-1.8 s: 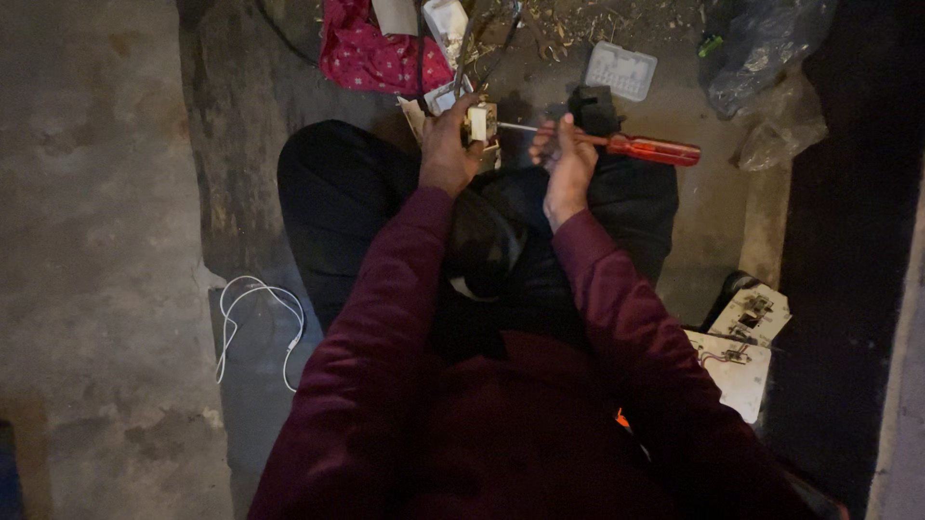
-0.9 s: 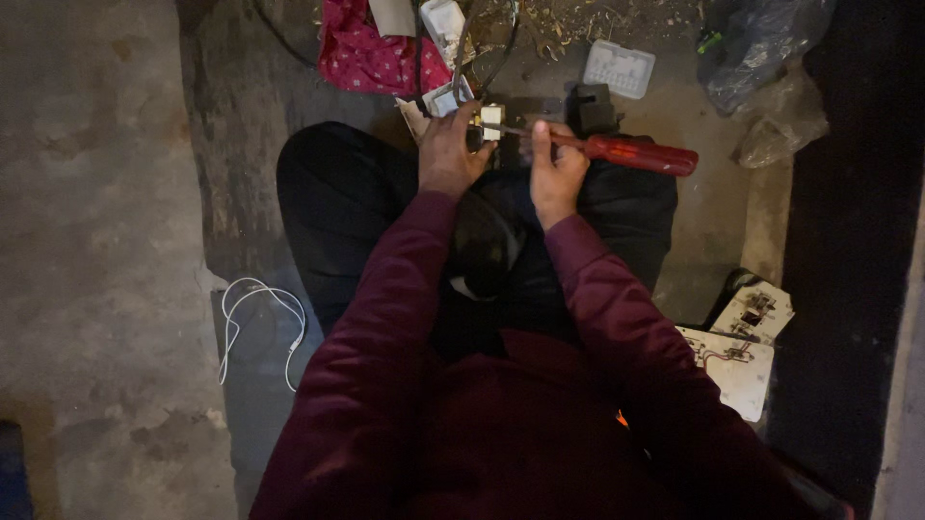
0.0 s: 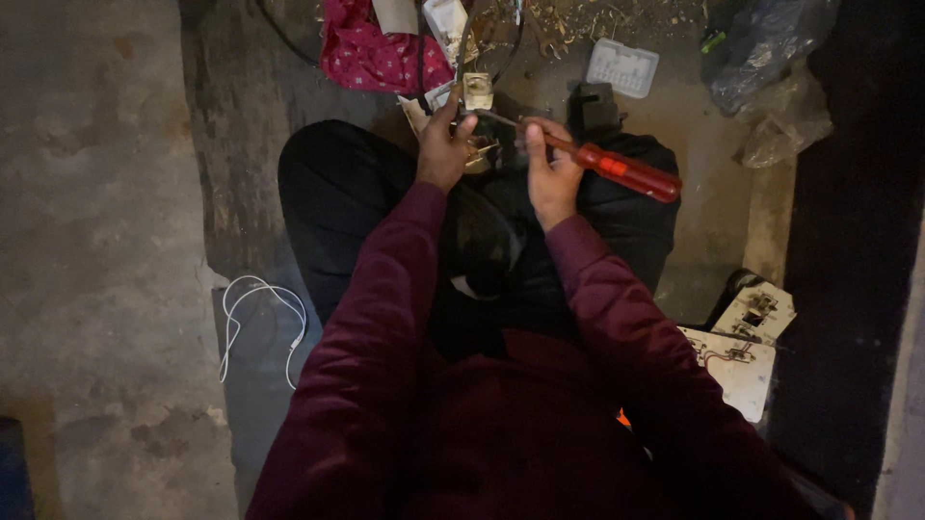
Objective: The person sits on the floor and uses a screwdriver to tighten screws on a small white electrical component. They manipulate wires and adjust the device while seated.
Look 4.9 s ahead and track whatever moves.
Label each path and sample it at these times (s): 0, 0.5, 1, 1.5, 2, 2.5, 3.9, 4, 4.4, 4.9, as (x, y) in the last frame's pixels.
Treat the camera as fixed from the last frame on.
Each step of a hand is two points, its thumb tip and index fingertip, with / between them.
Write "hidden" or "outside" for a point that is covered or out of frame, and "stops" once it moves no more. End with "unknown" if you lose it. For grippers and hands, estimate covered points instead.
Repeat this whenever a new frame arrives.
red-handled screwdriver: (578, 152) (560, 159) (526, 179) (583, 155) (556, 166) (537, 184) (591, 155) (590, 151) (582, 143) (589, 144)
small white plug adapter: (478, 91) (476, 93) (472, 94) (496, 106) (480, 102) (479, 103) (473, 138) (476, 138) (479, 139) (485, 132)
black socket with cable: (461, 118) (459, 118) (470, 118) (476, 122) (459, 119) (458, 121) (457, 138) (458, 136) (465, 135) (467, 136)
left hand: (476, 115)/(459, 82) (474, 117)/(459, 86) (466, 107)/(451, 93) (487, 130)/(482, 97) (475, 124)/(464, 100) (472, 122)/(462, 101) (467, 150)/(466, 119) (473, 153)/(469, 122) (485, 142)/(476, 124) (484, 157)/(469, 112)
right hand: (534, 129)/(529, 124) (512, 138)/(512, 127) (489, 146)/(493, 129) (537, 130)/(531, 133) (513, 136)/(511, 129) (500, 145)/(501, 135) (552, 128)/(536, 134) (548, 128)/(535, 135) (540, 131)/(529, 137) (548, 125)/(538, 129)

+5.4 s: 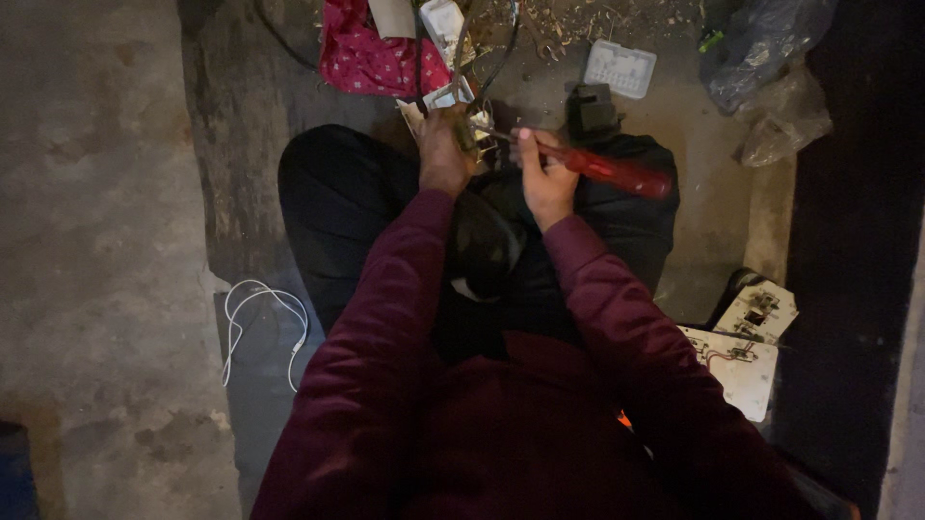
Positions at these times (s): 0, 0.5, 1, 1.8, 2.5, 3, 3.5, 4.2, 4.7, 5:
red-handled screwdriver: (569, 157) (504, 178) (539, 152) (498, 96) (481, 101) (520, 95) (544, 85) (558, 94) (605, 112) (614, 149)
small white plug adapter: (480, 126) (480, 114) (459, 94) hidden hidden (528, 94) stops
black socket with cable: (464, 134) (462, 123) (441, 104) (435, 96) (432, 87) (435, 102) (453, 124) (459, 128) (456, 114) (445, 108)
left hand: (473, 151)/(466, 103) (483, 145)/(452, 95) (465, 115)/(434, 79) (454, 106)/(423, 70) (458, 101)/(419, 66) (418, 80)/(420, 77) (436, 93)/(457, 99) (453, 109)/(490, 117) (446, 106)/(468, 109) (432, 102)/(450, 93)
right hand: (524, 132)/(516, 133) (525, 145)/(514, 111) (544, 131)/(549, 116) (516, 130)/(521, 127) (505, 143)/(509, 154) (532, 135)/(519, 157) (537, 131)/(534, 156) (537, 127)/(542, 154) (579, 121)/(547, 120) (546, 127)/(537, 115)

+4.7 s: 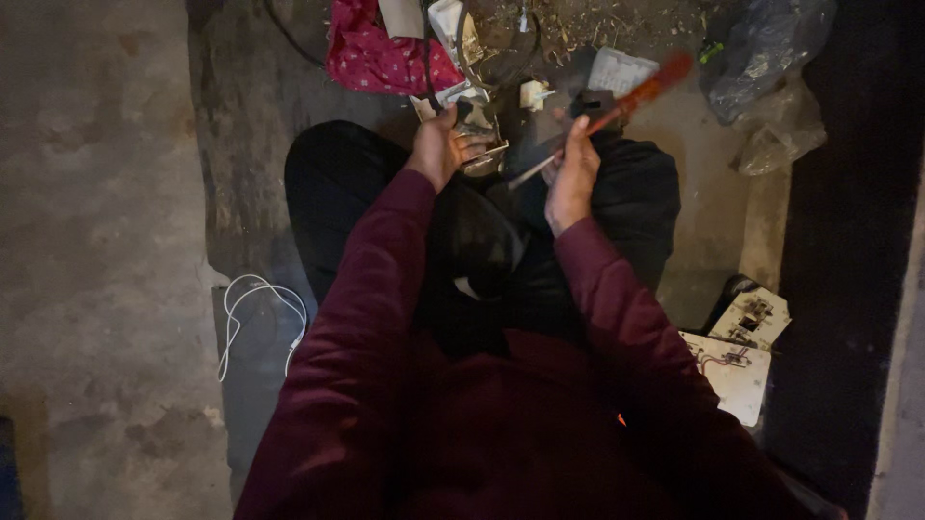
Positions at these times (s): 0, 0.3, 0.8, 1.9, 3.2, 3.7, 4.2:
red-handled screwdriver: (610, 116) (618, 153) (540, 205) (516, 211) (506, 205) (525, 197) (516, 198)
left hand: (451, 106)/(473, 110) (437, 102)/(455, 93) (440, 103)/(452, 88) (447, 106)/(454, 92) (452, 107)/(460, 97) stops
right hand: (584, 123)/(552, 122) (551, 129)/(542, 117) (495, 154)/(490, 136) (483, 160)/(479, 141) (477, 159)/(473, 139) (488, 147)/(481, 133) (486, 150)/(481, 133)

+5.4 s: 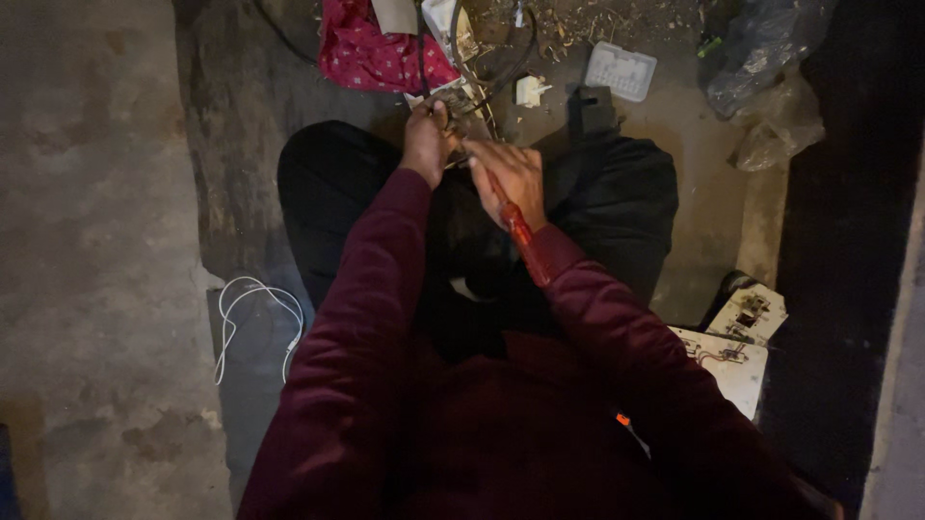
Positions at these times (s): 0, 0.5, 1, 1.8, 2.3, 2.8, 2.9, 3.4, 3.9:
red-handled screwdriver: (507, 207) (507, 205) (504, 208) (509, 209) (523, 197) (517, 197) (519, 203) (510, 200) (529, 194)
right hand: (476, 159)/(472, 141) (479, 156)/(476, 138) (473, 162)/(467, 143) (478, 160)/(473, 141) (492, 148)/(487, 134) (487, 149)/(483, 133) (485, 153)/(482, 137) (480, 152)/(473, 137) (489, 143)/(485, 128)

